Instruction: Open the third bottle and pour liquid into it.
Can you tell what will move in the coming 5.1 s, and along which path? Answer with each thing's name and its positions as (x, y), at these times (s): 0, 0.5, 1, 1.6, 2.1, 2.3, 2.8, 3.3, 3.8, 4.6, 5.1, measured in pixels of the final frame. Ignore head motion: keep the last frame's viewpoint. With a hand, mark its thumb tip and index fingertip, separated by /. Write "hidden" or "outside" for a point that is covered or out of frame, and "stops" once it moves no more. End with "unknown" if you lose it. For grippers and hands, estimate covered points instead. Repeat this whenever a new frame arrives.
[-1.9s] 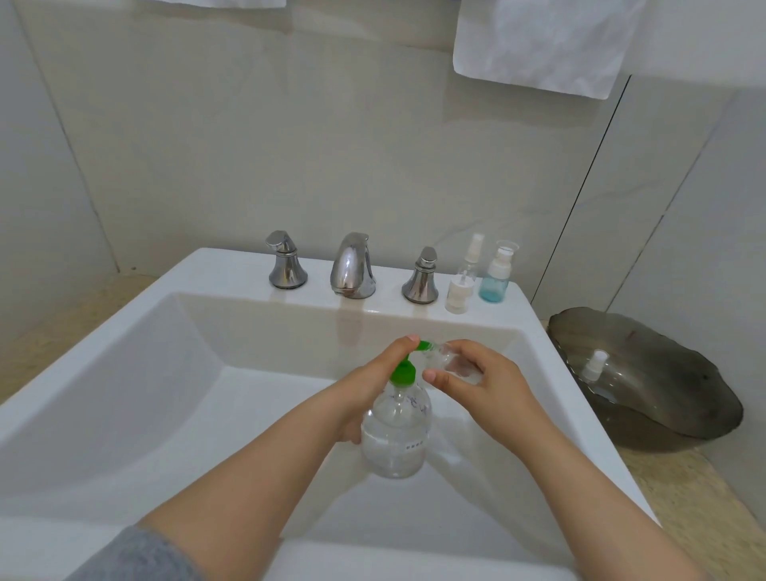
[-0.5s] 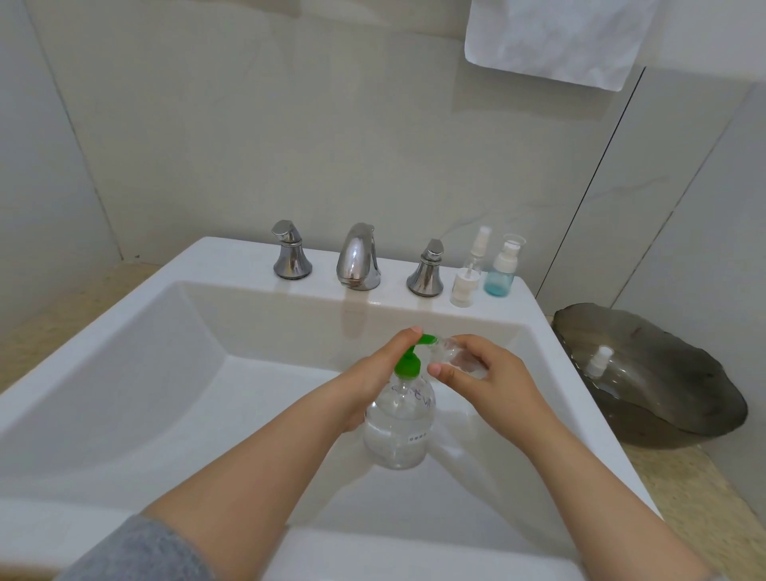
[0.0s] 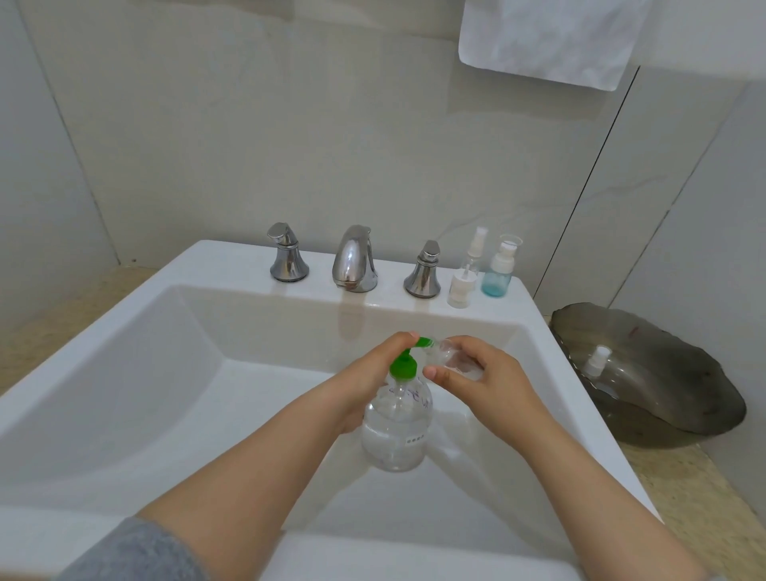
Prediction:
left hand: (423, 338)/(423, 365) (422, 345)/(415, 364) (424, 338)/(421, 364) (425, 343)/(421, 363) (421, 340)/(417, 359) (421, 335)/(421, 358) (430, 334)/(421, 355) (423, 345)/(418, 358) (424, 327)/(420, 351) (423, 347)/(423, 366) (425, 332)/(420, 349)

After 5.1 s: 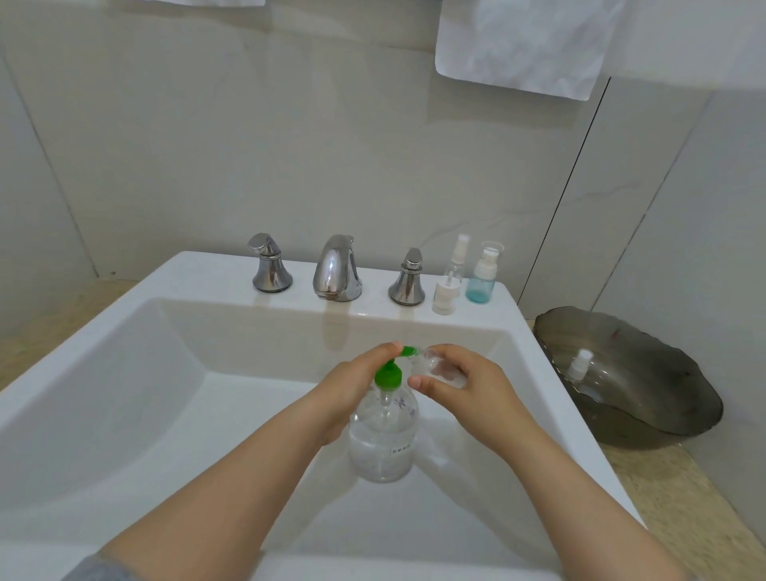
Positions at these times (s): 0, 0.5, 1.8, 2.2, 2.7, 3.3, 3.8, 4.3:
left hand: (408, 341)/(405, 357) (408, 340)/(402, 364) (409, 342)/(405, 365) (413, 354)/(403, 368) (404, 342)/(403, 365) (411, 343)/(407, 373) (411, 352)/(402, 374) (404, 337)/(398, 373)

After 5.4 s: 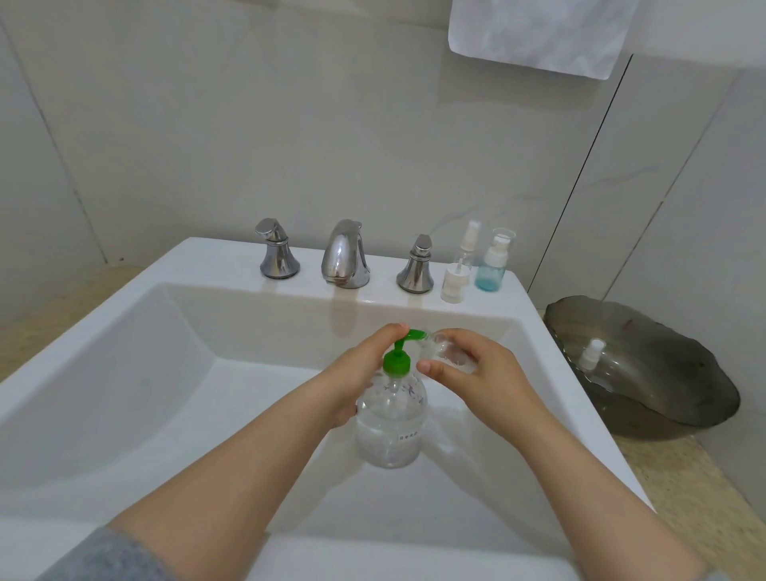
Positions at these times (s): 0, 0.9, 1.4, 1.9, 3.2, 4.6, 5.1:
left hand: (406, 327)/(412, 360) (407, 341)/(416, 357) (409, 330)/(414, 359) (420, 328)/(414, 364) (418, 333)/(419, 357) (417, 330)/(417, 353) (410, 346)/(413, 357)

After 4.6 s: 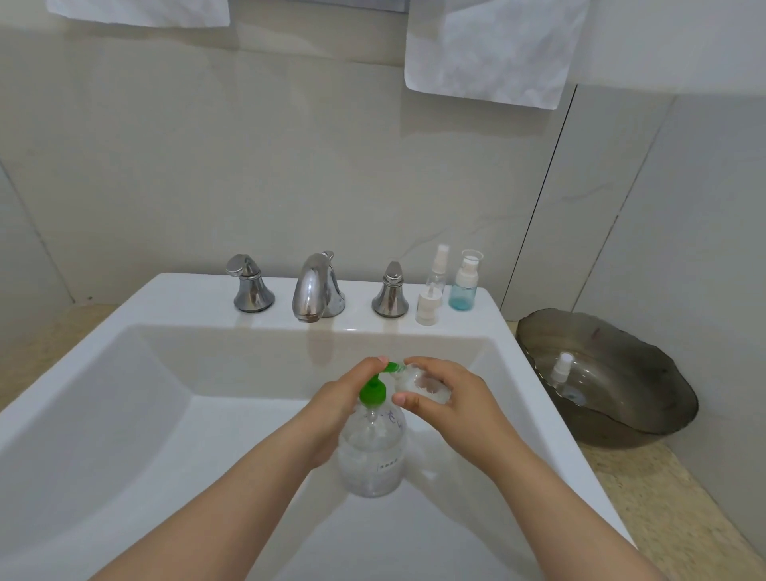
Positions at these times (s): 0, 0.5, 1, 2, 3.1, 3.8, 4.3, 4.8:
left hand: (391, 359)/(395, 378) (386, 374)/(391, 383) (388, 360)/(400, 379) (385, 362)/(393, 377) (387, 358)/(391, 382) (386, 358)/(392, 381) (389, 369)/(395, 386) (383, 363)/(395, 379)
right hand: (395, 396)/(404, 359) (392, 403)/(401, 367) (394, 394)/(403, 358) (393, 397)/(402, 364) (401, 412)/(404, 387) (406, 405)/(405, 380) (409, 411)/(404, 386) (410, 407)/(404, 379)

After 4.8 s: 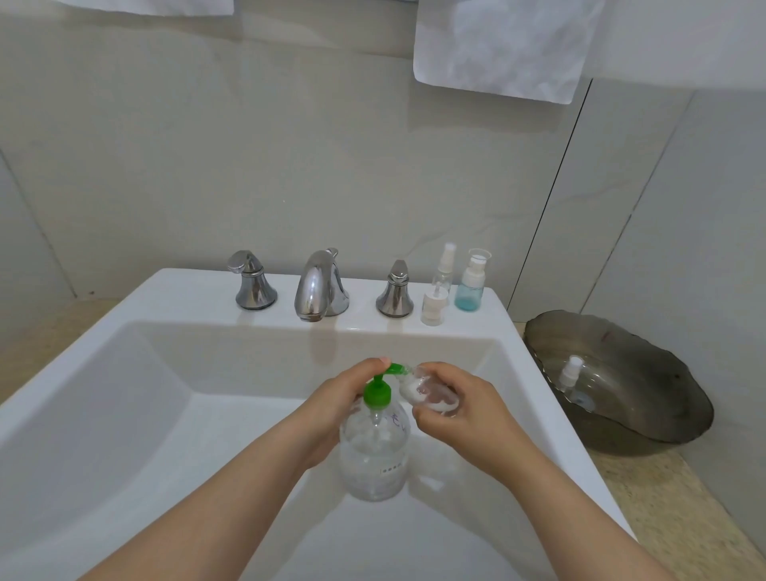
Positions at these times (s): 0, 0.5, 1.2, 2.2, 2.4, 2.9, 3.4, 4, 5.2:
left hand: (387, 364)/(399, 381) (394, 361)/(399, 383) (394, 377)/(395, 389) (397, 369)/(394, 386) (388, 375)/(395, 386) (394, 360)/(398, 380) (397, 362)/(395, 383) (394, 373)/(397, 386) (396, 376)/(401, 386)

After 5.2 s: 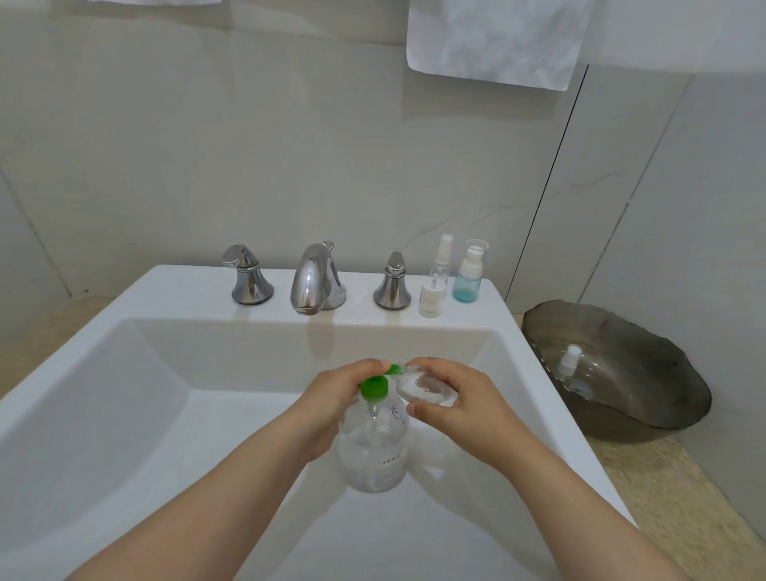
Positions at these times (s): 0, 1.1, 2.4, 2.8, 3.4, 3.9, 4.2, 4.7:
left hand: (395, 369)/(400, 379) (397, 358)/(394, 377) (396, 352)/(396, 372) (396, 367)/(397, 379) (394, 356)/(396, 374) (399, 349)/(391, 379) (397, 358)/(399, 376) (394, 361)/(400, 374)

